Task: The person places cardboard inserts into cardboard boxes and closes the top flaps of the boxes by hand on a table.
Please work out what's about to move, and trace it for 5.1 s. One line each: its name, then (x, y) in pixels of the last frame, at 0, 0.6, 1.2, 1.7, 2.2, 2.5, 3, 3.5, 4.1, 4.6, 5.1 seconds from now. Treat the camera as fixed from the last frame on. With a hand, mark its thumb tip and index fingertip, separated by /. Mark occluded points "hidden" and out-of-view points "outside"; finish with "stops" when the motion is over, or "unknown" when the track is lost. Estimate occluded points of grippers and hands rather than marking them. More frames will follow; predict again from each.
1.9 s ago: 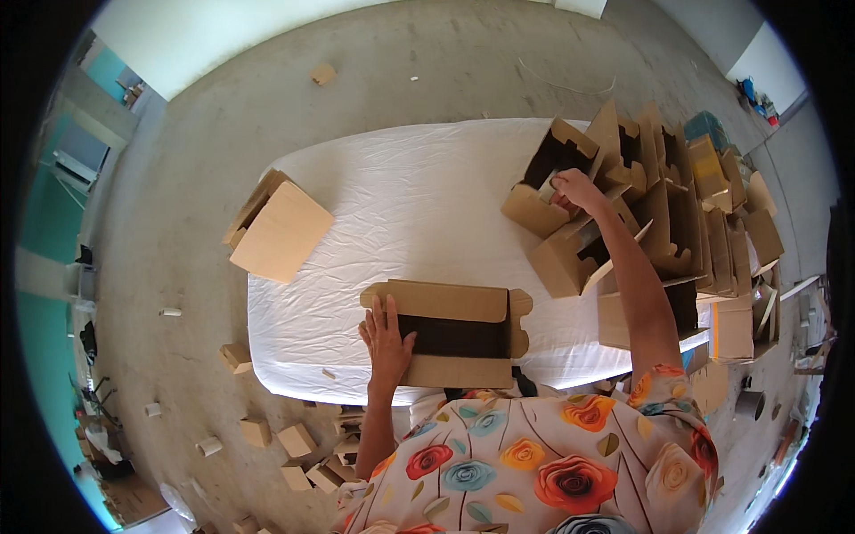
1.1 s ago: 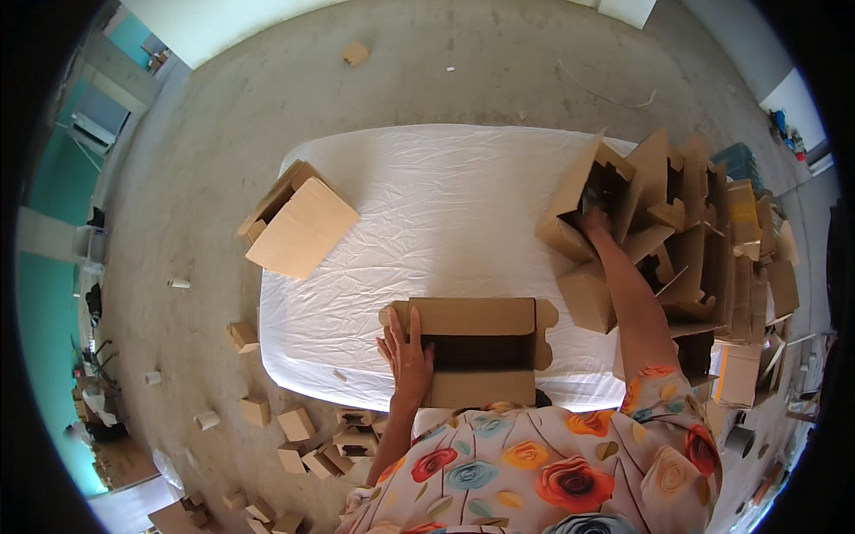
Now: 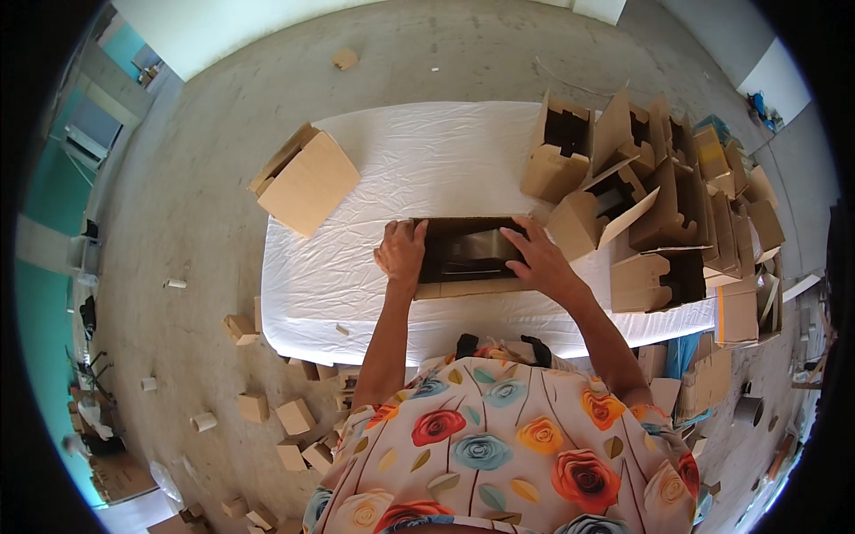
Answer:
glossy pale cardboard insert: (470, 250) (471, 243) (478, 245) (474, 242) (483, 242) (488, 245) (481, 246) (483, 241) (481, 247) (478, 260) (480, 277)
left hand: (423, 223)/(411, 226) (403, 272)/(390, 253) (442, 299)/(426, 249) (444, 280)/(403, 227) (439, 267)/(424, 218) (437, 269)/(433, 240) (442, 264)/(432, 234) (454, 266)/(429, 221) (452, 271)/(447, 250) (456, 303)/(456, 298) (453, 303)/(453, 298)
right hand: (514, 261)/(510, 233) (519, 241)/(515, 217) (497, 245)/(504, 216) (502, 217)/(496, 220) (509, 243)/(505, 231) (518, 258)/(520, 243) (515, 249)/(531, 222) (503, 237)/(530, 209) (514, 253)/(513, 227) (510, 273)/(511, 245) (515, 266)/(514, 227)

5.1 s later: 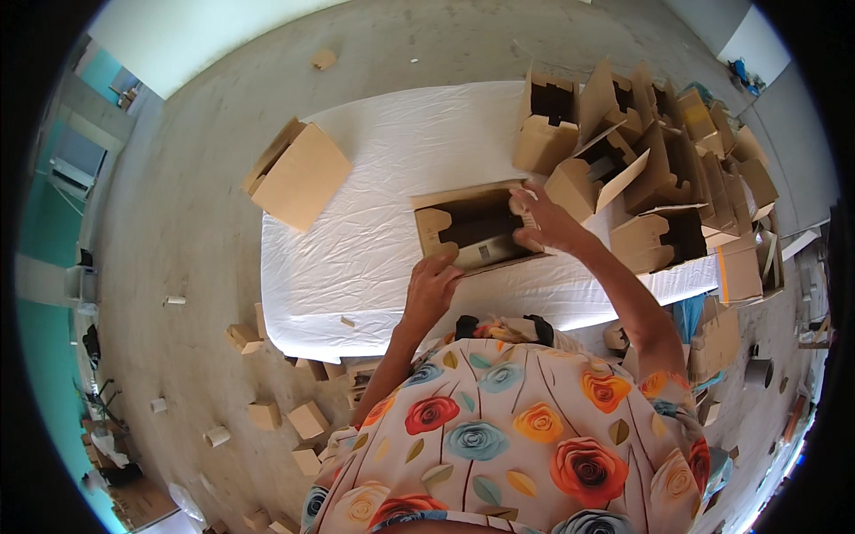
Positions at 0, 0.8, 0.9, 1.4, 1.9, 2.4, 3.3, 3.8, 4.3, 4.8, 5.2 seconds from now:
brown cardboard box: (477, 231) (474, 235) (474, 236) (362, 252) (303, 257) (295, 253) stops
brown cardboard box: (594, 176) (594, 176) (594, 176) (594, 176) (594, 176) (600, 176) (566, 212) (562, 237) (556, 233) (546, 222) (546, 222)
glossy pale cardboard insert: (603, 166) (603, 166) (603, 166) (603, 166) (603, 166) (591, 183) (565, 220) (560, 242) (548, 260) (547, 232) (547, 232)
left hand: (458, 279)/(458, 275) (429, 230)/(428, 228) (423, 237)/(418, 232) (325, 279)/(312, 270) (262, 277)/(256, 278) (276, 270)/(247, 267) (525, 232)/(536, 215) (510, 272)/(502, 233) (366, 234)/(340, 211) (373, 165)/(366, 143) (510, 152)/(492, 136)
right hand: (517, 238)/(512, 199) (532, 237)/(545, 213) (529, 238)/(541, 224) (400, 233)/(398, 217) (382, 221)/(382, 193) (578, 170)/(581, 162) (516, 234)/(516, 225) (565, 261)/(592, 231) (564, 234)/(575, 206) (567, 151)/(568, 130) (542, 155)/(537, 152)

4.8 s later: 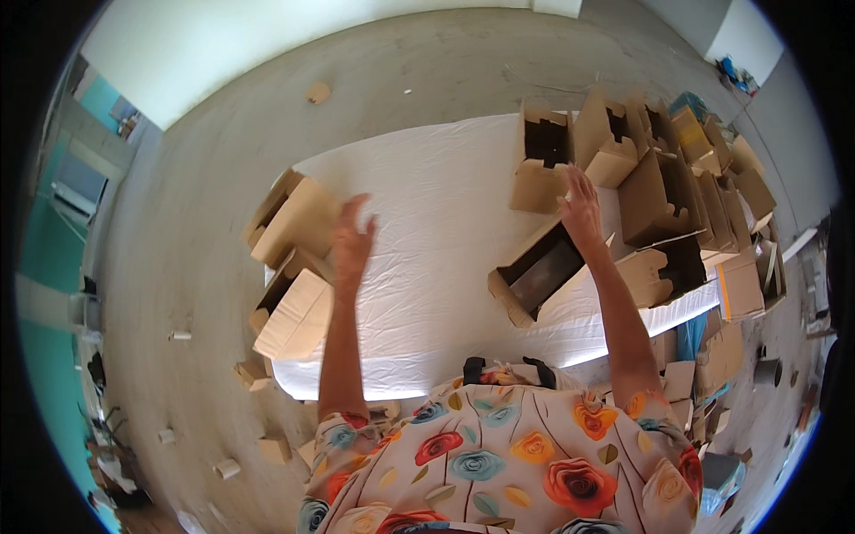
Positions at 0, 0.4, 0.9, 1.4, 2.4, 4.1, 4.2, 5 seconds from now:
brown cardboard box: (542, 158) (542, 156) (543, 153) (509, 178) (449, 252) (430, 273) stops
glossy pale cardboard insert: (544, 274) (544, 274) (544, 274) (544, 274) (567, 313) (439, 293) (439, 294) hidden
left hand: (369, 223)/(361, 201) (505, 199)/(487, 182) (545, 180)/(542, 152) (485, 191)/(488, 192) (426, 315)/(423, 305) (407, 334)/(399, 314) (411, 336)/(404, 316) (407, 313)/(385, 284)
right hand: (562, 195)/(563, 173) (537, 198)/(532, 196) (568, 272)/(570, 269) (569, 295)/(569, 288) (601, 297)/(581, 275) (477, 264)/(473, 243) (476, 266)/(473, 243) (474, 270)/(489, 269)

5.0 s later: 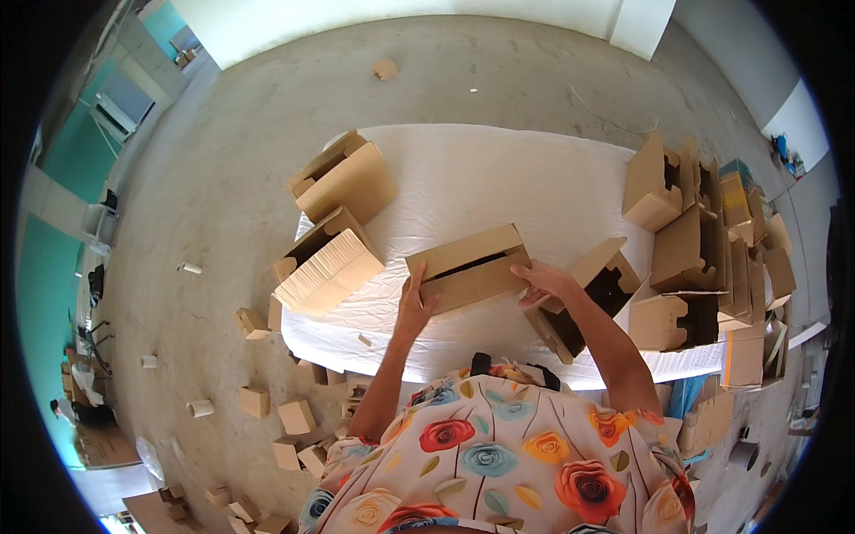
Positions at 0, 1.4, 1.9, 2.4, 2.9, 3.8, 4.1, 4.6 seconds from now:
brown cardboard box: (469, 268) (408, 200) stops
brown cardboard box: (586, 298) (594, 302) (585, 300) (569, 278) (568, 275) (568, 274) (567, 275) (554, 280)
glossy pale cardboard insert: hidden hidden hidden hidden hidden hidden (706, 304) (593, 293)
left hand: (437, 296)/(424, 264) (555, 336)/(570, 325) (541, 336)/(562, 304) (539, 303)/(539, 261) (555, 314)/(536, 263) (552, 312)/(558, 302) (551, 312)/(558, 307) (542, 319)/(547, 315)
right hand: (511, 272)/(523, 275) (618, 316)/(640, 302) (620, 324)/(641, 304) (603, 286)/(622, 260) (650, 278)/(652, 271) (649, 322)/(647, 309) (707, 318)/(715, 291) (611, 305)/(616, 262)

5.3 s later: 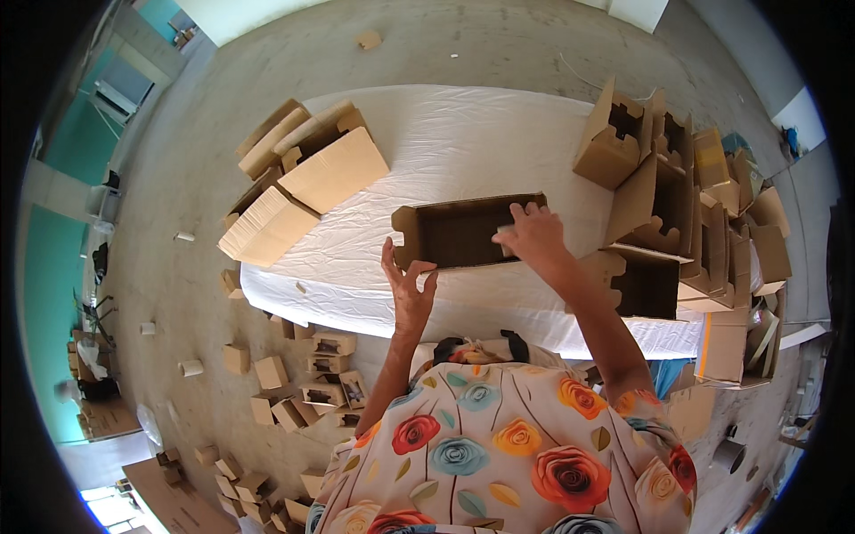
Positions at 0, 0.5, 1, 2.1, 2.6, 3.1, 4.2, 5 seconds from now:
brown cardboard box: (469, 234) (481, 234) (483, 235) (477, 217) (478, 217) (481, 218) (469, 230) (306, 248)
left hand: (435, 275)/(432, 268) (436, 269)/(435, 267) (437, 271)/(435, 268) (454, 245)/(433, 200) (460, 230)/(438, 196) (457, 267)/(467, 247) (419, 233)/(402, 226) (252, 259)/(231, 267)
right hand: (502, 236)/(517, 217) (518, 254)/(528, 230) (522, 238)/(516, 207) (524, 224)/(535, 189) (534, 226)/(531, 210) (546, 208)/(535, 198) (512, 230)/(519, 219) (399, 234)/(406, 203)

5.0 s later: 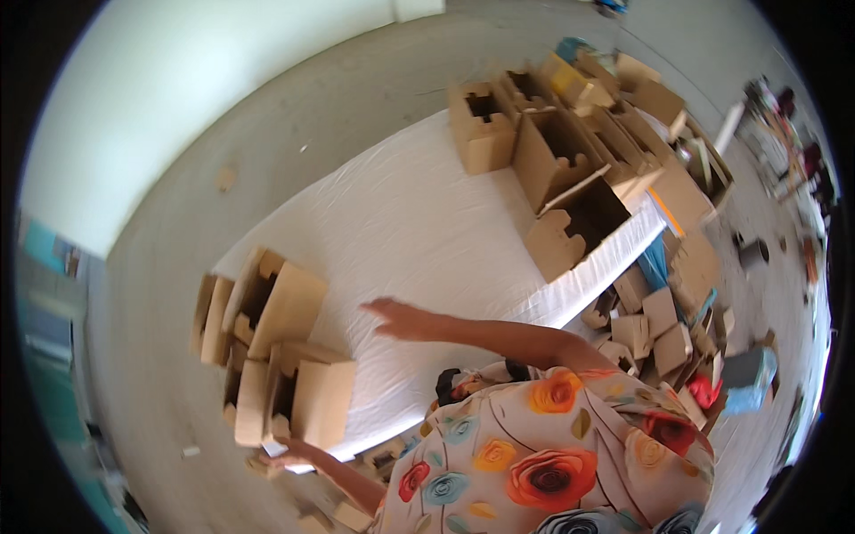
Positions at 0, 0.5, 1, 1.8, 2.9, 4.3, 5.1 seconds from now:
brown cardboard box: (576, 227) (577, 224) (475, 245) (470, 251) (477, 264) (473, 286) (469, 289)
glossy pale cardboard insert: hidden hidden hidden hidden (556, 117) (462, 293) hidden
left hand: (271, 438)/(259, 457) (431, 326)/(443, 312) (472, 278)/(468, 262) (495, 307)/(491, 288) (478, 331)/(479, 307) (466, 335)/(447, 327) (454, 334)/(418, 331)
right hand: (378, 332)/(363, 304) (564, 248)/(565, 241) (490, 299)/(490, 288) (547, 143)/(550, 142) (566, 107)/(556, 95) (517, 260)/(508, 255) (505, 265)/(481, 240)

